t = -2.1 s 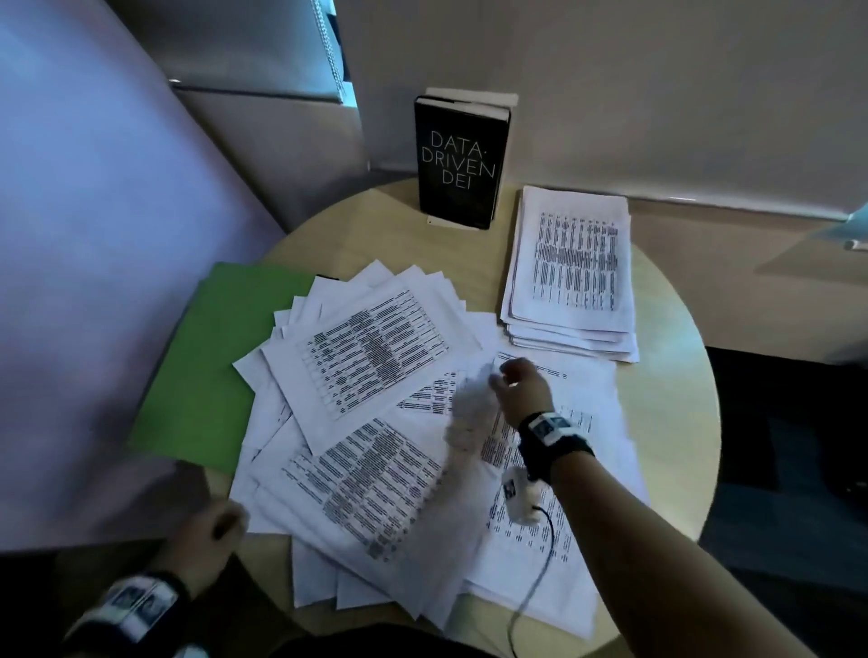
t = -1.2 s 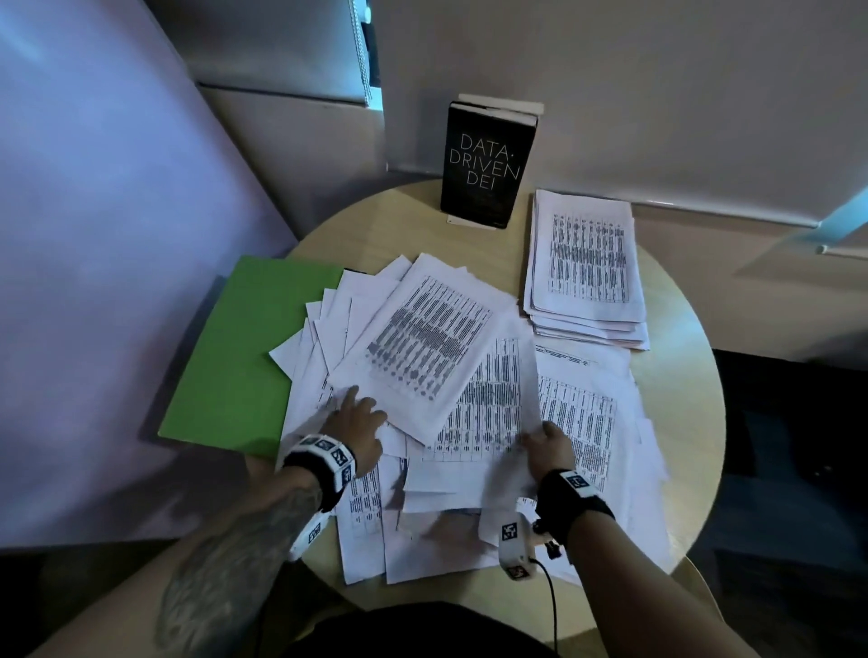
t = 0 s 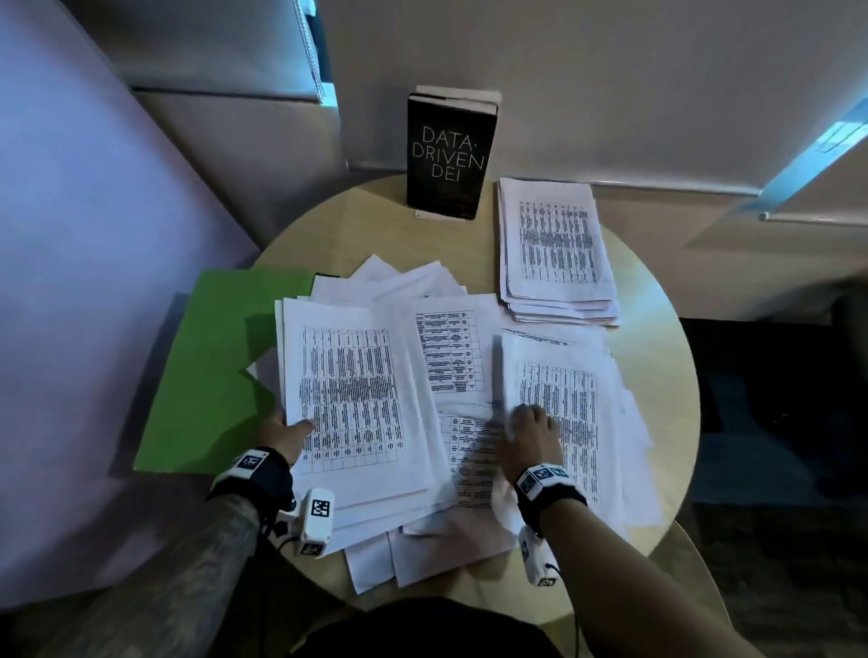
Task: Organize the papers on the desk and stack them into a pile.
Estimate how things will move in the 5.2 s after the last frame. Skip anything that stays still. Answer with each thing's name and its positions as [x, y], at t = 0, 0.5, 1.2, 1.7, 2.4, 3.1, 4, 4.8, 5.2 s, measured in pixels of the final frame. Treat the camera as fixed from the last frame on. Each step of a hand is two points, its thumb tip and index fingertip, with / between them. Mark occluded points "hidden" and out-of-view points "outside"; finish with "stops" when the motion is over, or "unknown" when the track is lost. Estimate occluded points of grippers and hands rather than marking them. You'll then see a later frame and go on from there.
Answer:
bundle of printed sheets: [353, 400] [388, 404] [340, 435] [309, 413] [295, 372] [306, 398] [257, 354] [435, 350] [432, 359]
left hand: [315, 418]/[296, 413] [350, 411]/[340, 412] [279, 442]/[272, 441] [254, 430]/[231, 428] [280, 430]/[252, 437] [268, 439]/[250, 436] [208, 393]/[197, 386] [393, 359]/[387, 346] [388, 355]/[384, 339]
right hand: [502, 442]/[513, 420] [350, 459]/[346, 438] [465, 380]/[462, 381] [413, 361]/[407, 355] [385, 409]/[395, 385] [440, 408]/[434, 407] [351, 379]/[373, 362] [501, 369]/[504, 350] [504, 355]/[513, 330]

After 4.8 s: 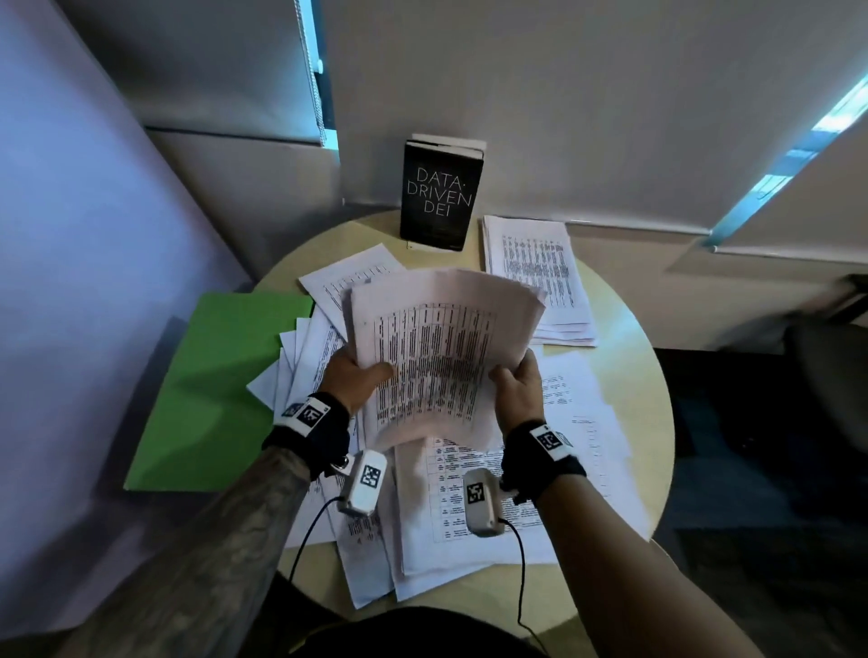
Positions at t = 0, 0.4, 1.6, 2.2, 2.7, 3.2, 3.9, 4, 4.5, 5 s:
bundle of printed sheets: [434, 360] [434, 365] [504, 284] [564, 255] [567, 274] stops
bundle of printed sheets: [468, 495] [468, 495] [468, 495] [468, 495] [509, 472] [516, 456] [501, 442] [502, 443] [585, 378] [577, 254]
left hand: [396, 367]/[391, 355] [393, 363]/[389, 348] [432, 284]/[409, 291] unknown
right hand: [495, 375]/[498, 358] [498, 362]/[505, 339] [526, 375]/[529, 387] [560, 312]/[558, 318] [493, 451]/[503, 421] [533, 431]/[543, 437] [530, 445]/[540, 454] [528, 446]/[537, 452] [625, 401]/[624, 404] [612, 303]/[615, 298]

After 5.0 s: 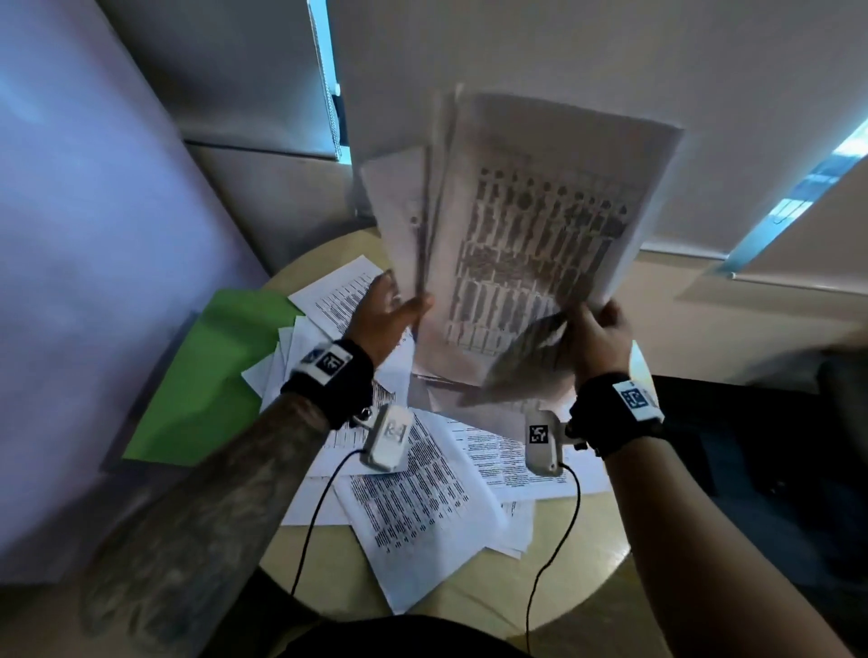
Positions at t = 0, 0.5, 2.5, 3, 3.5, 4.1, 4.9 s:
bundle of printed sheets: [529, 258] [420, 351] [539, 293] stops
bundle of printed sheets: [339, 298] [339, 298] [339, 298] [354, 316] [362, 345] [311, 383] [345, 422]
left hand: [431, 300]/[411, 292] [357, 338]/[350, 320] [277, 422]/[273, 414] [296, 396]/[276, 380] [283, 392]/[272, 385] [278, 407]/[265, 391] [279, 415]/[263, 419]
right hand: [574, 310]/[575, 305] [466, 363]/[470, 339] [422, 332]/[439, 312] [424, 329]/[434, 323] [461, 347]/[461, 346] [378, 423]/[396, 407] [414, 433]/[430, 418]

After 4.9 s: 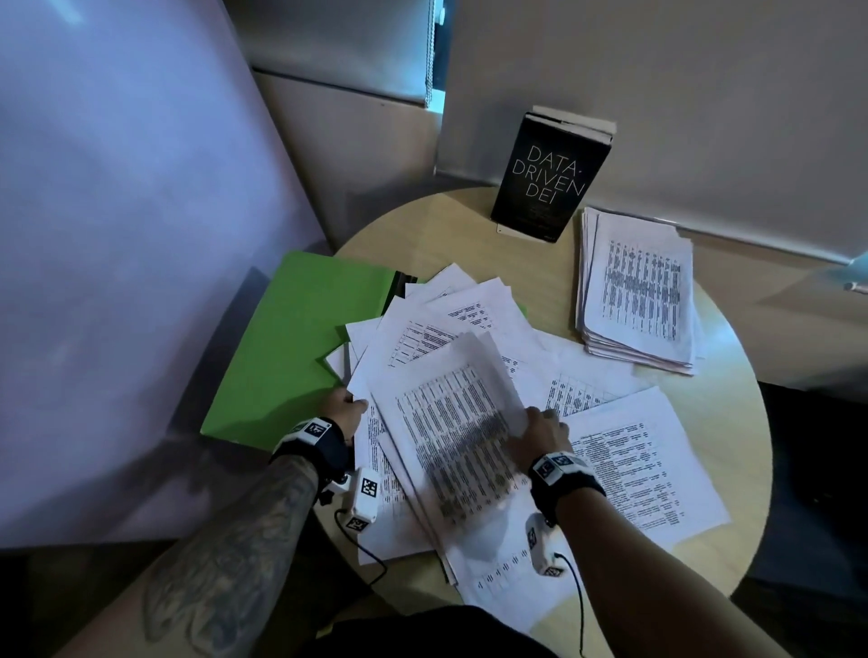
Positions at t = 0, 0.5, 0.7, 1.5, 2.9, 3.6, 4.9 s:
bundle of printed sheets: [454, 434] [462, 411] [440, 384] [429, 387] [498, 263] [476, 357] [630, 271]
left hand: [364, 405]/[351, 411] [358, 416]/[357, 418] [363, 408]/[352, 424] [356, 393]/[349, 401] [420, 295]/[419, 285] [417, 355]/[417, 335] [541, 308]/[536, 300]
right hand: [511, 441]/[525, 424] [518, 422]/[515, 420] [503, 374]/[503, 377] [476, 384]/[494, 346] [545, 334]/[562, 340] [528, 384]/[536, 370] [623, 377]/[626, 382]

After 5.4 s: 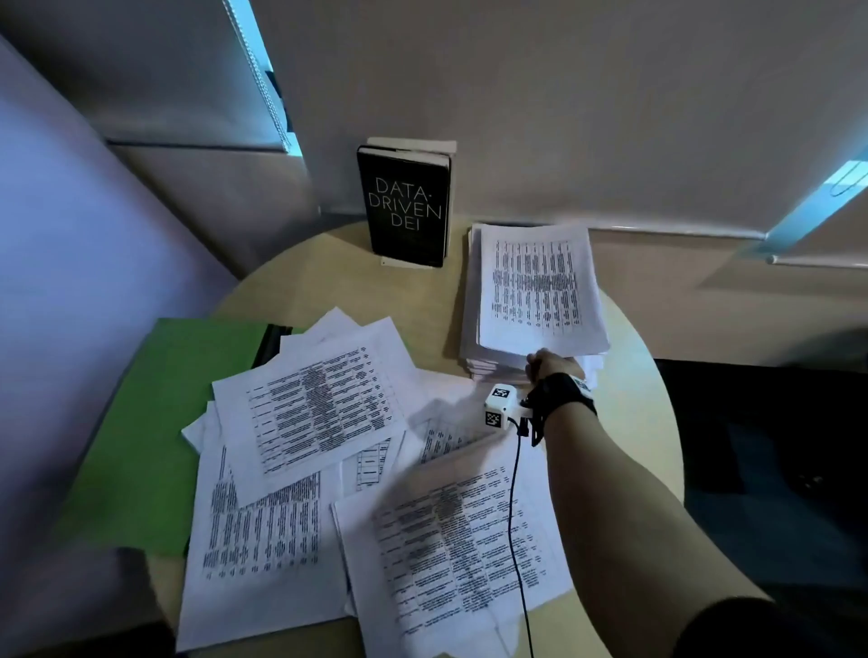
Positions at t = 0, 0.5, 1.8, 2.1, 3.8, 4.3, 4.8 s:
bundle of printed sheets: [538, 288] [526, 303] [526, 303] [526, 303] hidden hidden hidden
bundle of printed sheets: [454, 549] [449, 554] [471, 520] [512, 502] [510, 308] [524, 300] [533, 295]
right hand: [540, 354]/[539, 355] [445, 504]/[445, 447] [539, 535]/[535, 538] [578, 528]/[584, 539] [560, 403]/[566, 410] unknown

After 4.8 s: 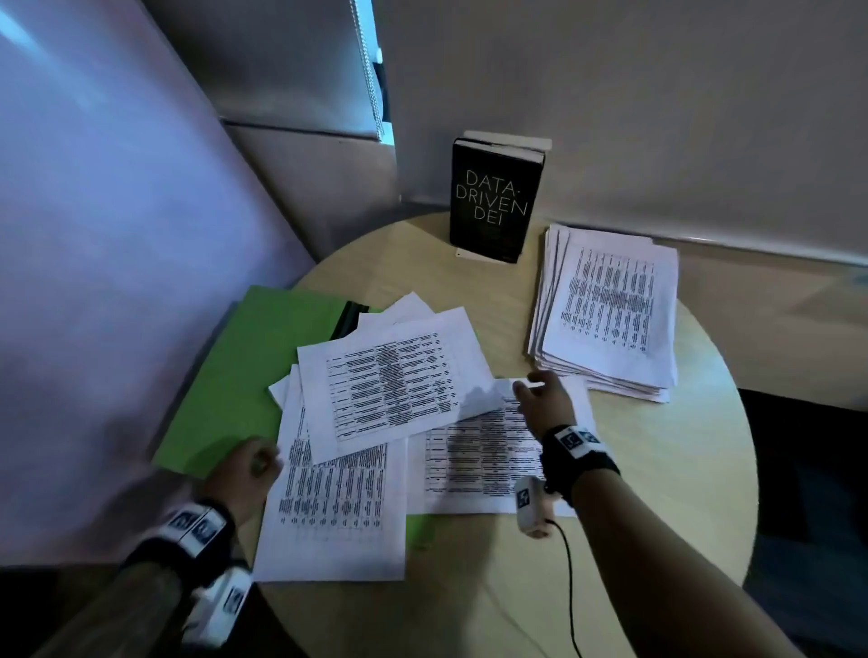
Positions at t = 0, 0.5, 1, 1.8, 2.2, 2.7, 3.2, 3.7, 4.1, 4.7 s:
loose printed sheets: [391, 383] [392, 382] [385, 349] [376, 367] [376, 385] [375, 387] [343, 383] [350, 404] [350, 411] [357, 417]
thin bunch of printed sheets: [488, 454] [488, 454] [488, 454] [488, 454] [488, 454] [472, 438] [457, 471] [432, 446] [396, 512] [507, 389]

